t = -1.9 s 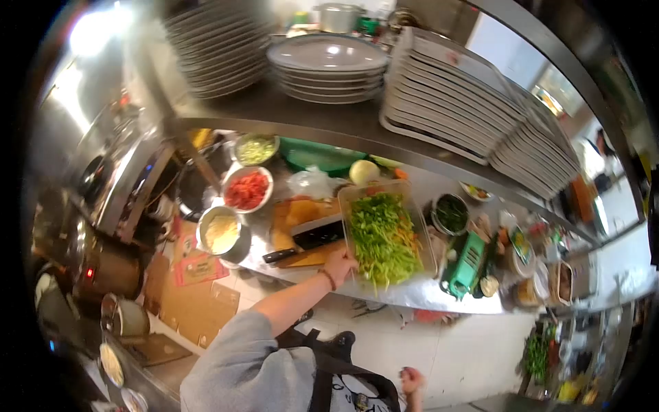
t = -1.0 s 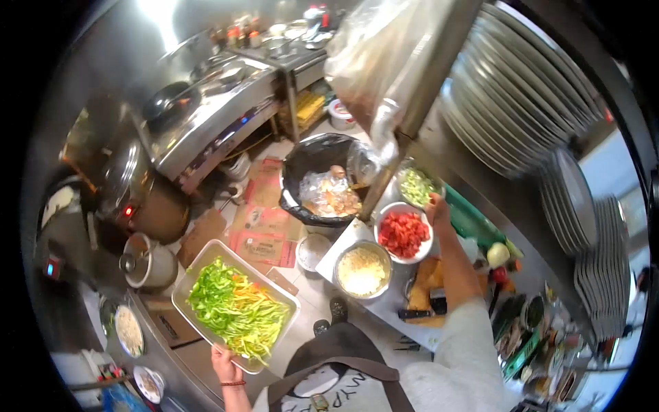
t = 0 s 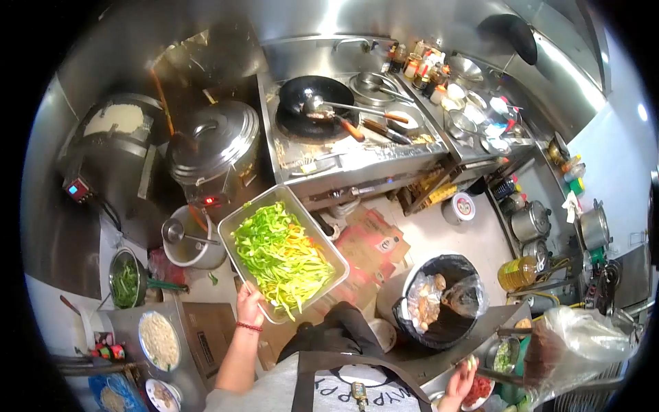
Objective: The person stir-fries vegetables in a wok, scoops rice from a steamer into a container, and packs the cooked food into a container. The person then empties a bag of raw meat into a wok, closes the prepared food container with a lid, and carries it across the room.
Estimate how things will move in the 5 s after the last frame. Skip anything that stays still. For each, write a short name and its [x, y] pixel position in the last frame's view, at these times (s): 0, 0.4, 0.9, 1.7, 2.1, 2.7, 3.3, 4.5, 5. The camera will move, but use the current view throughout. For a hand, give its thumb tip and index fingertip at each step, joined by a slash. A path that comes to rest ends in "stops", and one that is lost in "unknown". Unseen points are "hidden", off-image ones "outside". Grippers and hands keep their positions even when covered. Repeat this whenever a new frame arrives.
clear plastic tub of sliced peppers: [282, 253] [265, 205] [253, 203] [264, 120] [277, 99] [272, 90] [243, 108] [217, 161] [234, 145]
long steel ladle with wooden grip: [352, 108] [352, 108] [347, 110] [347, 109] [347, 109] [347, 109] [351, 109] [341, 88] [361, 90]
portion of sliced green peppers: hidden hidden hidden hidden hidden [306, 78] [316, 108] stops
left hand: [262, 295]/[254, 293] [259, 249]/[251, 247] [261, 236]/[255, 237] [263, 149]/[255, 151] [277, 123]/[269, 127] [273, 107]/[269, 110] [239, 131]/[233, 132] [217, 194]/[210, 195] [231, 175]/[225, 176]
right hand: [474, 367]/[476, 358] [362, 105]/[360, 101] [383, 116]/[384, 113] [293, 126]/[278, 97] [298, 127]/[281, 97] [307, 59]/[302, 50] [375, 124]/[373, 117] [368, 110]/[371, 111] [389, 115]/[387, 117]

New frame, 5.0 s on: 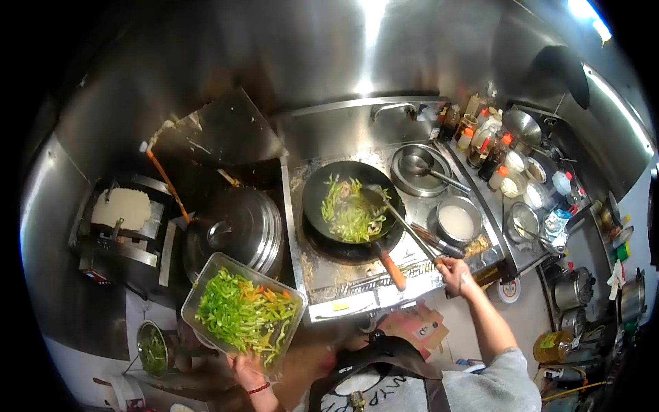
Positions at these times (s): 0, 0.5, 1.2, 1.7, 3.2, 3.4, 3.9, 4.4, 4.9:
clear plastic tub of sliced peppers: [244, 311] [296, 303] outside hidden hidden hidden hidden hidden hidden
black wok with wooden handle: [350, 202] [350, 202] [350, 202] [350, 202] [350, 202] [350, 202] [358, 203] [359, 213] [357, 211]
long steel ladle with wooden grip: [408, 228] [409, 280] hidden hidden [402, 232] [403, 233] [403, 207] [426, 227] [395, 237]
left hand: [245, 354]/[238, 354] [277, 344]/[268, 336] outside outside [335, 374]/[334, 371] [361, 353]/[360, 350] [391, 279]/[399, 277] [387, 283]/[386, 286] [380, 272]/[380, 277]
right hand: [441, 266]/[439, 264] [397, 325]/[407, 299] outside unknown

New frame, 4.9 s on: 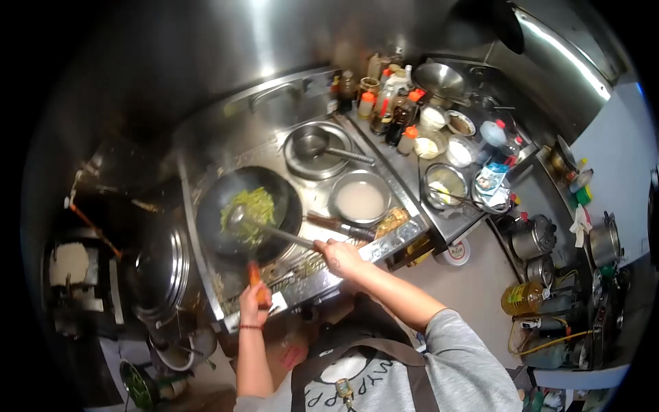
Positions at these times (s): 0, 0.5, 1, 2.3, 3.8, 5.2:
long steel ladle with wooden grip: [282, 235] [283, 230] [283, 230] [283, 230] [283, 230] [282, 217]
dark sauce bottle with red label: [382, 113] [382, 113] [382, 113] [303, 156] [301, 154] hidden
left hand: [259, 282]/[262, 286] [248, 307]/[259, 302] [285, 346]/[285, 341] [282, 380]/[285, 375] [277, 378]/[280, 376] [322, 374]/[326, 371]
right hand: [326, 254]/[320, 246] [395, 140]/[400, 129] [360, 121]/[369, 113] [283, 169]/[290, 155] [273, 168]/[279, 153] [336, 231]/[322, 218]

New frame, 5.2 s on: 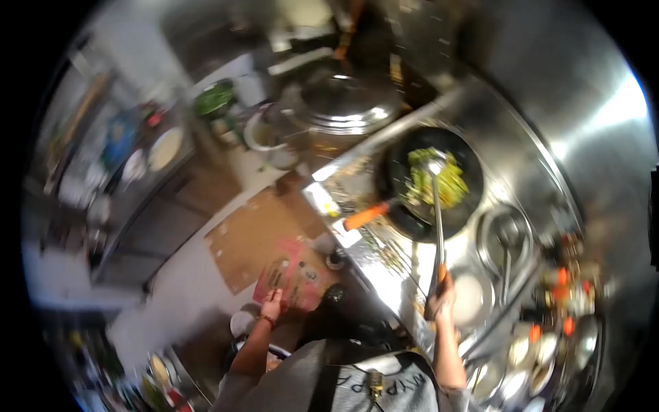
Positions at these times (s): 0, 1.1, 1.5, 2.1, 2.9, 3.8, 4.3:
black wok with wooden handle: [436, 177] [435, 178] [426, 187] [439, 179] stops
long steel ladle with wooden grip: [439, 227] [442, 224] [452, 265] [452, 243] [505, 326] [513, 373] [503, 361]
left hand: [279, 290]/[282, 293] [386, 238]/[388, 239] [376, 240]/[374, 241] [403, 280]/[411, 270] [482, 387]/[484, 377] [503, 394]/[505, 392] [493, 388]/[495, 385]
right hand: [437, 288]/[447, 271] [429, 270]/[440, 265] [467, 310]/[468, 303] [437, 318]/[419, 308] [532, 378]/[530, 377] [523, 394]/[523, 393] [512, 399]/[509, 398]

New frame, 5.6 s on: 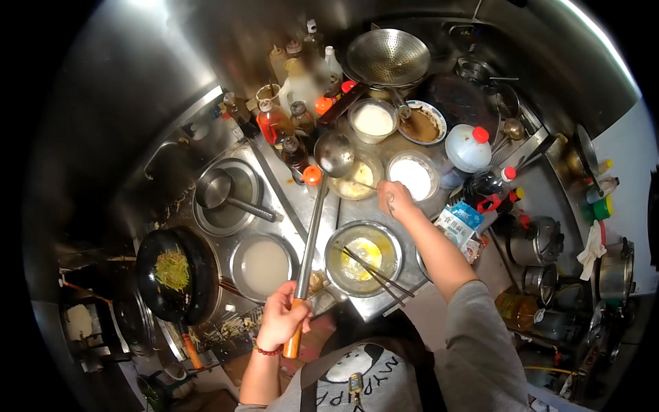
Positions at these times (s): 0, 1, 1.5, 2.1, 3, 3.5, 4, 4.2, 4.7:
black wok with wooden handle: [169, 275] [169, 275] [155, 293] [148, 319] [114, 370] [114, 370] [138, 319] [134, 332] [133, 345]
long steel ladle with wooden grip: [313, 237] [194, 299] [170, 298] [170, 300] [204, 253] [167, 295] [180, 328] [170, 302] [196, 305]
small metal seasoning spoon: [364, 184] [280, 259] hidden hidden hidden hidden hidden hidden hidden
left hand: [308, 305]/[307, 296] [233, 344]/[231, 325] [190, 358]/[193, 354] [196, 374]/[197, 374] outside outside [183, 367]/[188, 361] [184, 366]/[188, 363] [188, 370]/[190, 372]
right hand: [386, 191]/[384, 191] [251, 347]/[241, 336] [207, 327]/[201, 316] [205, 316]/[192, 302] [226, 269]/[226, 271] [201, 331]/[201, 320] [207, 339]/[201, 330] [203, 326]/[199, 314] [227, 313]/[218, 303]

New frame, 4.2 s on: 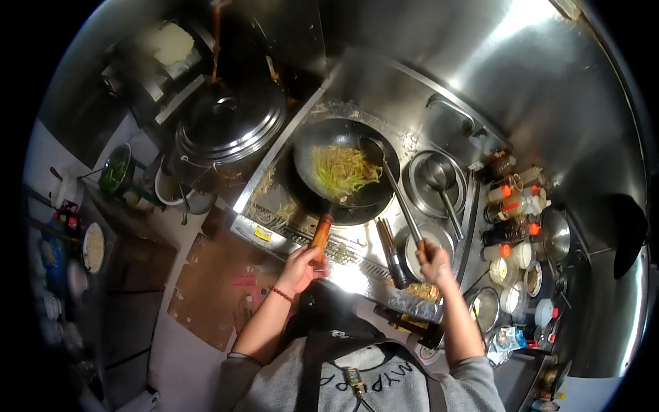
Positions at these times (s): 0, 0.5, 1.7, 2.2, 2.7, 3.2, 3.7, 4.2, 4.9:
black wok with wooden handle: [345, 164] [342, 173] [205, 232] hidden hidden hidden hidden hidden hidden
long steel ladle with wooden grip: [399, 200] [415, 231] hidden hidden hidden hidden hidden hidden hidden
left hand: [316, 245]/[321, 246] [323, 255]/[322, 258] [213, 360]/[214, 360] [136, 383]/[142, 384] outside [101, 392]/[106, 395] unknown
right hand: [417, 253]/[420, 241] [456, 270]/[454, 258] [186, 248]/[165, 233] [117, 298]/[116, 295] [86, 377]/[84, 380] [77, 375]/[77, 374] unknown

